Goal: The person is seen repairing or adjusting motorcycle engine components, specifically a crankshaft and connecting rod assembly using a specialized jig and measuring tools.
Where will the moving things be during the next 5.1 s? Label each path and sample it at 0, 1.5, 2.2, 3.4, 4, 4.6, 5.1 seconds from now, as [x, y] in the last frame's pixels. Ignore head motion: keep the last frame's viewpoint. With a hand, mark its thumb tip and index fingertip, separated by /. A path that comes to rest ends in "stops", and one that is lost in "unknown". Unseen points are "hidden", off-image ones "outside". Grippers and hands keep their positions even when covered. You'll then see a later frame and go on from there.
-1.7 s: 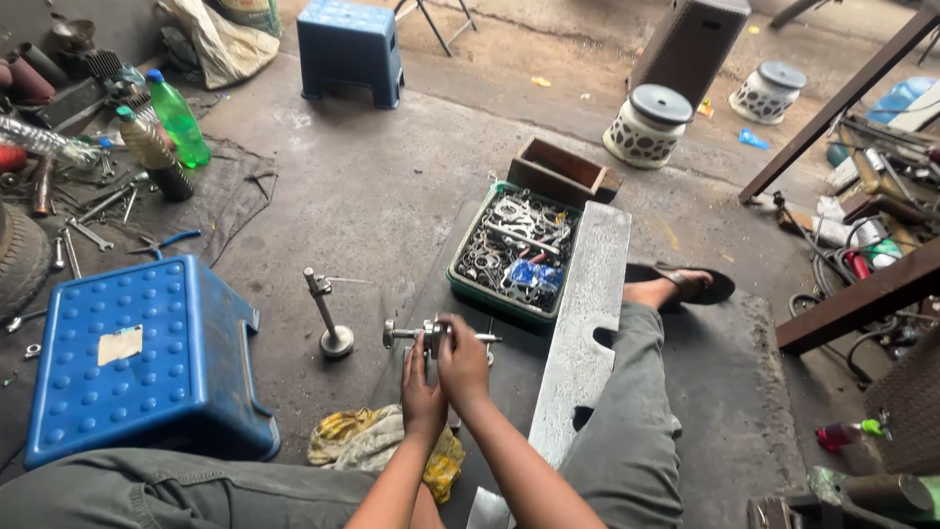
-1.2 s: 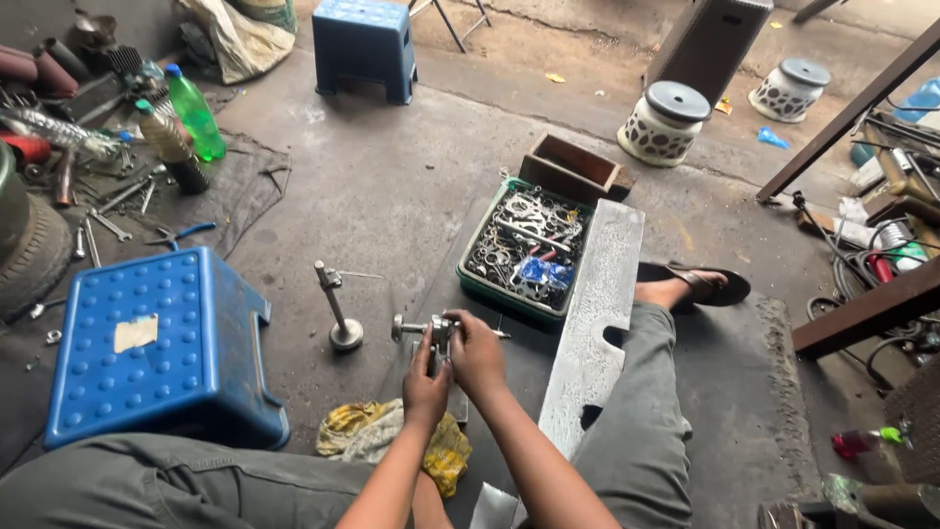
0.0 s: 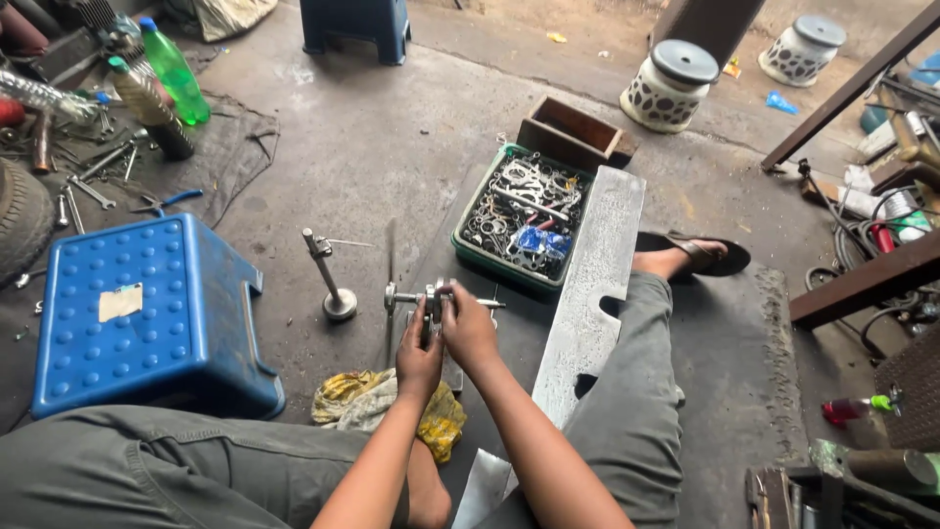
steel crankshaft and connecting rod assembly: [435, 300] [437, 305] [434, 302] [433, 305] [436, 305] [380, 371] [380, 371]
left hand: [442, 332]/[422, 294] [440, 335]/[426, 302] [446, 340]/[420, 299] [439, 333]/[425, 299] [443, 334]/[426, 300] [576, 363]/[575, 337] outside
right hand: [446, 296]/[442, 287] [448, 302]/[444, 292] [446, 303]/[441, 294] [446, 304]/[443, 298] [449, 299]/[447, 291] [587, 338]/[587, 326] outside

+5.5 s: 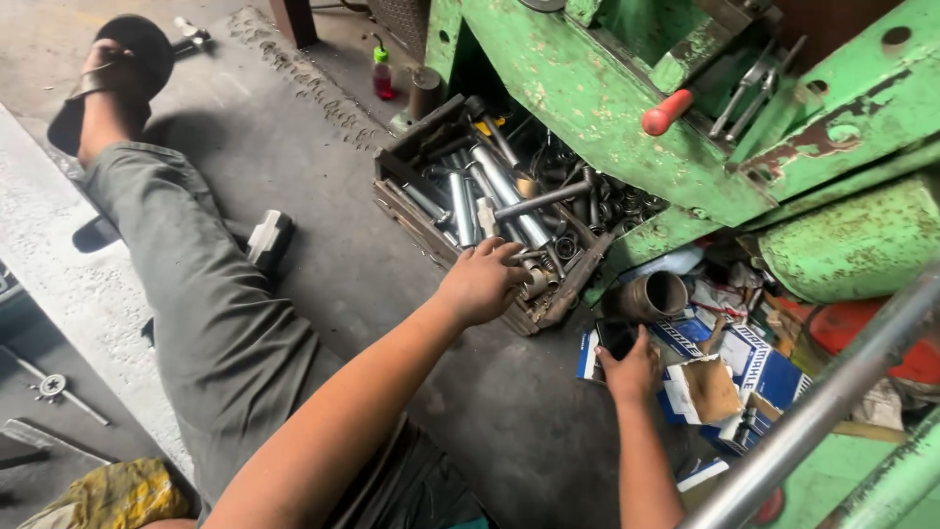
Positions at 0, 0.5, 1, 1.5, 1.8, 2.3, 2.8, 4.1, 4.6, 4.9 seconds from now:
steel crankshaft and connecting rod assembly: outside outside outside outside outside outside [92, 155] [144, 232] [141, 235] [133, 234]
black smartphone: [615, 338] [723, 359] [723, 359] [723, 359] hidden hidden hidden hidden hidden hidden
left hand: [514, 291]/[529, 280] [527, 260]/[555, 240] [498, 168]/[538, 134] [484, 108]/[505, 69] outside outside [133, 154]/[119, 131] [162, 239]/[142, 226] [160, 240]/[144, 227] [154, 243]/[137, 230]
right hand: [597, 349]/[645, 325] [569, 289]/[631, 264] [550, 157]/[593, 124] [571, 37]/[578, 24] outside outside [122, 183]/[105, 169] [110, 246]/[101, 244] [101, 244]/[95, 241] [98, 246]/[94, 240]

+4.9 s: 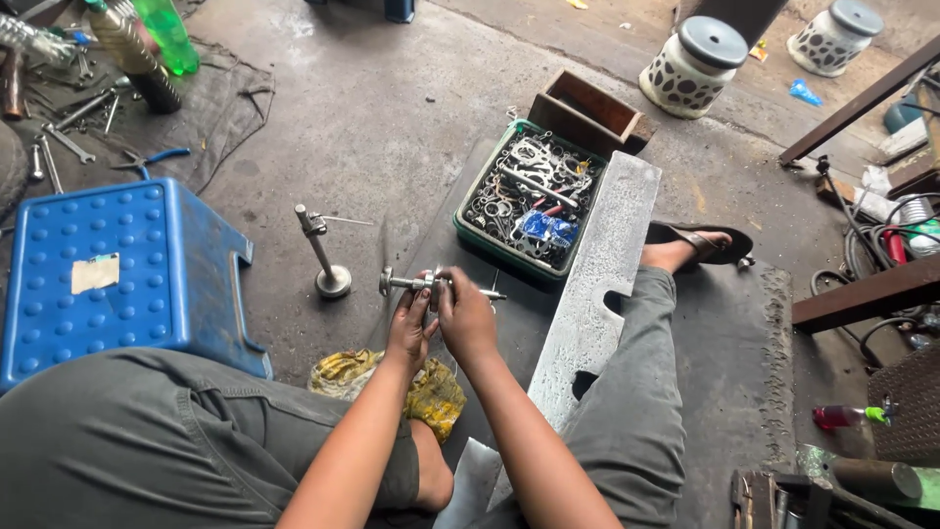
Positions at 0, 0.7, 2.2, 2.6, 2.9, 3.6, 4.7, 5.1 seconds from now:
left hand: [425, 293]/[423, 276] [419, 314]/[419, 296] [424, 309]/[424, 287] [427, 303]/[425, 281] [428, 309]/[427, 286] stops

